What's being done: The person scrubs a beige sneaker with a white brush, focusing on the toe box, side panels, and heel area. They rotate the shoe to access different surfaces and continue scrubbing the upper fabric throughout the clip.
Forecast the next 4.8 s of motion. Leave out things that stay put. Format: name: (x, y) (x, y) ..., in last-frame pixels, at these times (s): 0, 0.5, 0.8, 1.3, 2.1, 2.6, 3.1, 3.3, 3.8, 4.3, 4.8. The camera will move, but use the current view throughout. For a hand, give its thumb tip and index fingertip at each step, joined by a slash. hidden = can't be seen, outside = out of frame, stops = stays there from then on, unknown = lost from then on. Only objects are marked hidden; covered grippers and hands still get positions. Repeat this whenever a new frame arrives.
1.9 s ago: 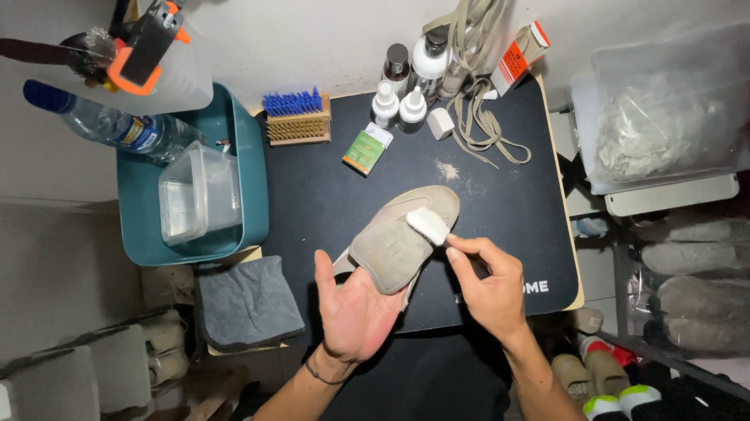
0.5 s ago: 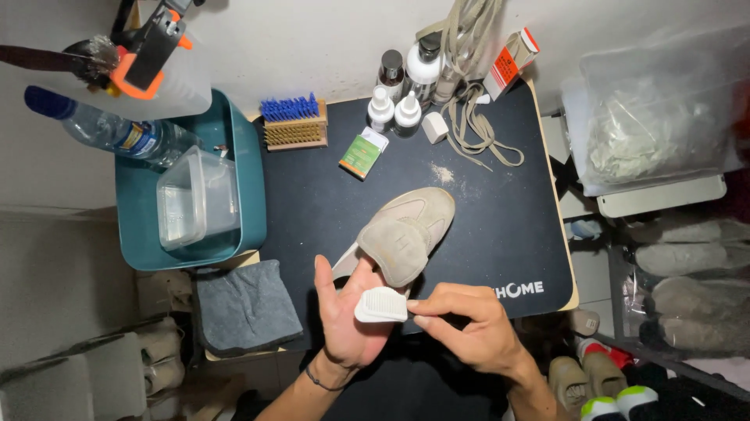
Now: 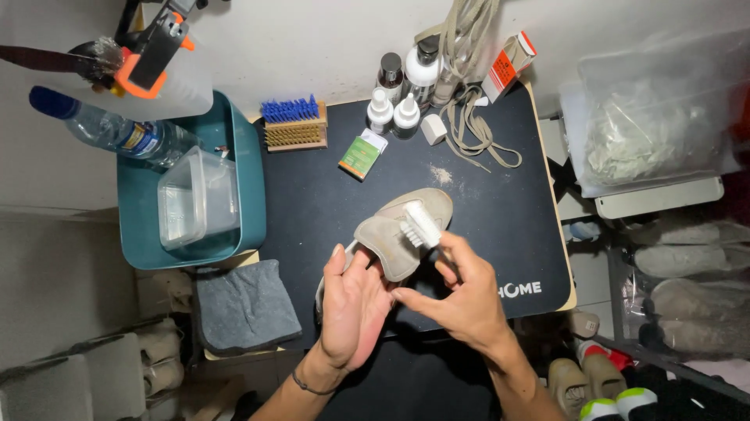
beige sneaker: (391, 246) (390, 247) (392, 249) (393, 253) (394, 255) (395, 260) stops
white brush with dark handle: (424, 227) (412, 273) (406, 286) (423, 234) (438, 193) (435, 176) (449, 183) (450, 185) (443, 183) (435, 208) (452, 225)
left hand: (341, 246)/(398, 219) (362, 241)/(401, 220) (373, 247)/(395, 226) (366, 243)/(402, 221) (382, 238)/(392, 221) (407, 229)/(401, 220) (394, 226)/(390, 222) (394, 228)/(393, 221) (403, 228)/(402, 217) (405, 237)/(404, 220) (405, 241)/(406, 229)
right hand: (395, 292)/(419, 235) (411, 280)/(411, 283) (405, 295)/(406, 288) (441, 257)/(438, 243) (424, 219)/(424, 228) (424, 202)/(435, 235) (411, 232)/(430, 226) (423, 241)/(428, 226) (420, 243)/(428, 228) (414, 240)/(417, 231) (428, 248)/(425, 236)

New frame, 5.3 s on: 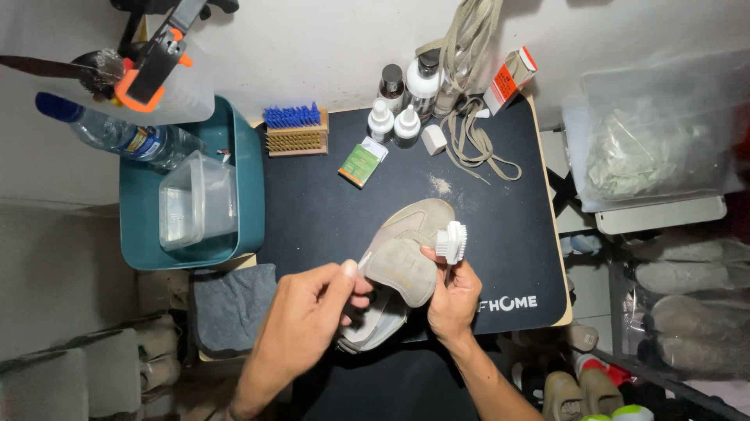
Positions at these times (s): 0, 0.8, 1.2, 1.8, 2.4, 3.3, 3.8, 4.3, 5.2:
beige sneaker: (396, 269) (393, 268) (387, 259) (381, 261) (390, 245) (380, 251) (394, 249) (391, 245) (380, 273)
white brush with dark handle: (452, 246) (447, 270) (438, 247) (411, 238) (383, 264) (389, 281) (375, 255) (385, 267) (394, 259)
left hand: (354, 267)/(374, 291) (389, 267)/(409, 246) (370, 255)/(395, 236) (381, 283)/(390, 239) (368, 288)/(390, 242) (359, 262)/(387, 257) (370, 272)/(395, 249) (361, 268)/(391, 244) (359, 264)/(392, 239)
right hand: (425, 262)/(426, 248) (432, 286)/(426, 263) (457, 269)/(443, 247) (432, 266)/(427, 255) (412, 287)/(405, 277) (416, 305)/(411, 293) (401, 282)/(394, 272) (414, 291)/(407, 281) (420, 284)/(416, 275)

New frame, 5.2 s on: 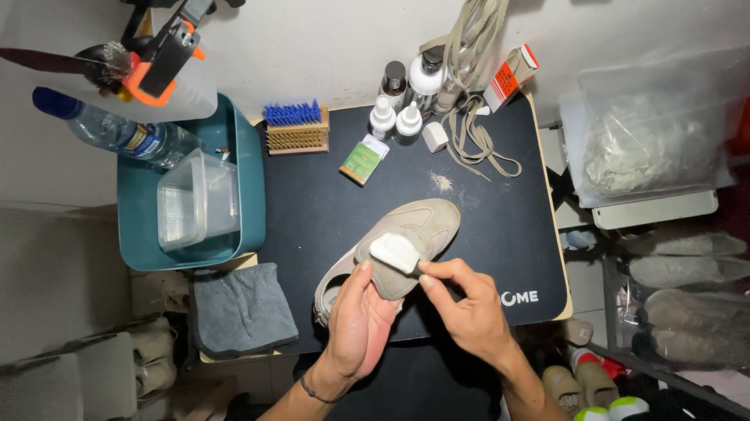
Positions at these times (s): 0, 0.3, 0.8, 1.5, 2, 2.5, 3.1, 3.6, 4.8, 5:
beige sneaker: (387, 269) (402, 244) (388, 261) (385, 260) (387, 259) (388, 263) (394, 248) (390, 249) (389, 261) (389, 260)
white brush with dark handle: (400, 255) (380, 251) (406, 239) (420, 263) (430, 262) (416, 240) (377, 274) (408, 278) (415, 227) (415, 235)
left hand: (366, 261)/(398, 235) (377, 271)/(400, 249) (383, 279)/(399, 281) (370, 265)/(397, 239) (373, 264)/(402, 237) (381, 270)/(400, 238) (392, 283)/(400, 268) (371, 262)/(406, 253) (379, 268)/(402, 244) (378, 269)/(402, 246)
right hand: (426, 280)/(421, 271) (408, 278)/(402, 267) (429, 267)/(425, 259) (445, 292)/(440, 280) (449, 292)/(449, 280) (438, 268)/(435, 259) (408, 296)/(401, 283) (437, 301)/(431, 288) (438, 251)/(432, 248) (439, 255)/(434, 252)

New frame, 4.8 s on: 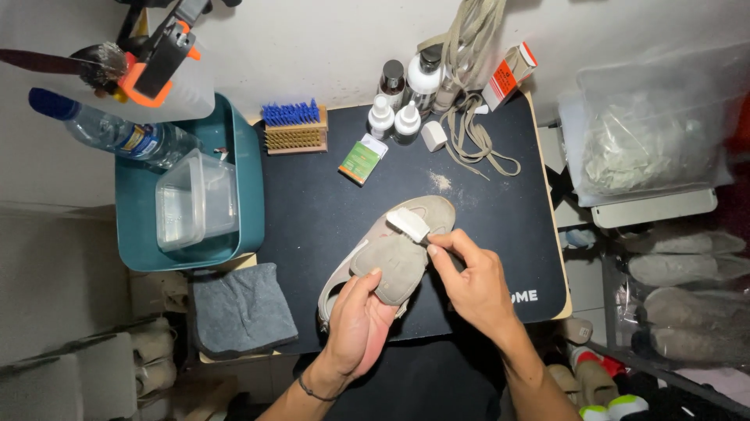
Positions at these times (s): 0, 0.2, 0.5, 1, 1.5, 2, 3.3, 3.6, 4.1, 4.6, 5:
beige sneaker: (387, 261) (387, 261) (387, 259) (387, 260) (387, 263) (400, 243) (386, 263) (386, 261) (386, 261) (383, 263) (389, 252)
white brush with dark handle: (412, 227) (413, 235) (421, 239) (419, 244) (407, 247) (391, 265) (401, 244) (409, 229) (423, 255) (416, 259) (398, 283)
left hand: (377, 269)/(400, 244) (376, 269)/(400, 246) (375, 267)/(398, 243) (371, 265)/(395, 243) (374, 266)/(400, 243) (376, 271)/(402, 248) (373, 267)/(397, 238) (376, 271)/(400, 242) (370, 263)/(399, 236) (366, 263)/(398, 234) (359, 260)/(400, 242)
right hand: (435, 251)/(430, 248) (437, 255)/(432, 252) (444, 262)/(439, 259) (440, 269)/(437, 265) (432, 271)/(426, 264) (421, 285)/(411, 276) (425, 267)/(418, 258) (430, 256)/(424, 247) (447, 285)/(439, 276) (435, 292)/(430, 277) (421, 309)/(417, 295)

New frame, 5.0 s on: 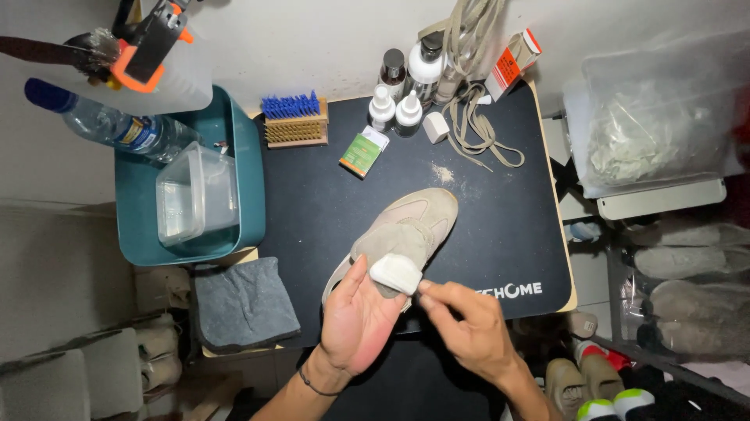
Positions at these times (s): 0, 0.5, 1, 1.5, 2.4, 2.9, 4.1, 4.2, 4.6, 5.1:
beige sneaker: (391, 244) (381, 251) (387, 265) (388, 267) (395, 252) (394, 251) (390, 247) (390, 243) (385, 253) (390, 258)
white brush with dark handle: (401, 276) (410, 261) (395, 248) (396, 247) (394, 287) (409, 280) (415, 264) (413, 265) (415, 249) (398, 232)
left hand: (361, 253)/(402, 235) (365, 256)/(399, 231) (386, 278)/(408, 259) (397, 283)/(410, 274) (353, 253)/(410, 248) (354, 250)/(405, 225) (333, 239)/(411, 219) (332, 237)/(410, 220) (333, 240)/(411, 218) (336, 244)/(412, 222)
right hand: (425, 303)/(420, 288) (435, 288)/(429, 274) (423, 275)/(418, 266) (422, 274)/(417, 264) (427, 307)/(416, 294) (439, 305)/(431, 289) (442, 290)/(438, 279) (436, 295)/(431, 280) (442, 274)/(436, 263) (424, 261)/(418, 249)

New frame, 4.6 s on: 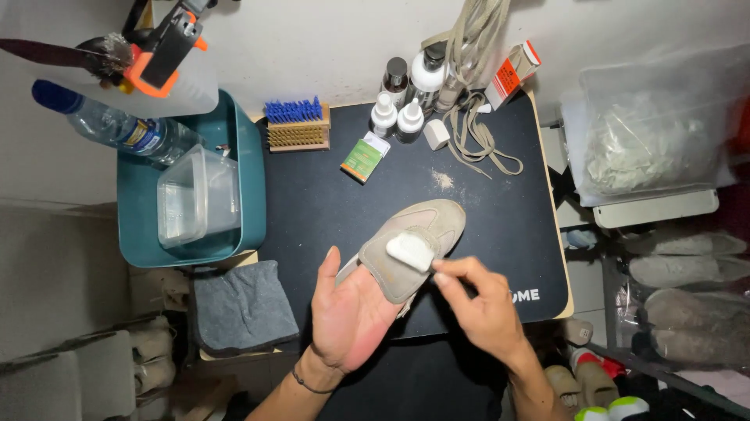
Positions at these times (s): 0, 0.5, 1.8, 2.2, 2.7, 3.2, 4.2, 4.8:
beige sneaker: (387, 257) (391, 262) (398, 256) (403, 249) (403, 245) (407, 244) (405, 247) (396, 255)
white brush with dark handle: (415, 254) (399, 236) (429, 246) (407, 285) (384, 272) (388, 269) (398, 283) (413, 246)
right hand: (442, 279)/(435, 267) (423, 265)/(418, 254) (453, 273)/(447, 263) (437, 308)/(430, 294) (413, 296)/(405, 284) (418, 291)/(409, 282) (425, 307)/(418, 291) (437, 271)/(431, 262)

